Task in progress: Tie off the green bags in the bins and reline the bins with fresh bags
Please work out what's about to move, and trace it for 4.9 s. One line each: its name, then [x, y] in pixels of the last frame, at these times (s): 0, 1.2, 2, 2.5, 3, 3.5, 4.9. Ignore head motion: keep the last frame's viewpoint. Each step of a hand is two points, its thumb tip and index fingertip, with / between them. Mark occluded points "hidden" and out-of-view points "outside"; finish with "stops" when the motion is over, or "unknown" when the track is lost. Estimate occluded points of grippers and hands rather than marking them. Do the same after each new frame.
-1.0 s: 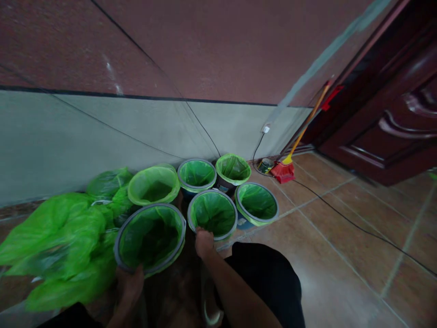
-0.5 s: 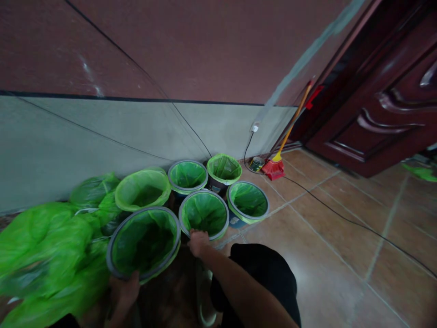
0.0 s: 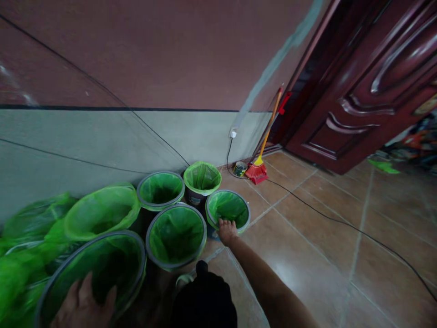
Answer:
right hand: [219, 230]/[219, 222] [200, 199]/[199, 194] [192, 198]/[191, 190] [153, 213]/[153, 207] [159, 209]/[158, 211] [154, 208]/[155, 203] [223, 232]/[216, 227]

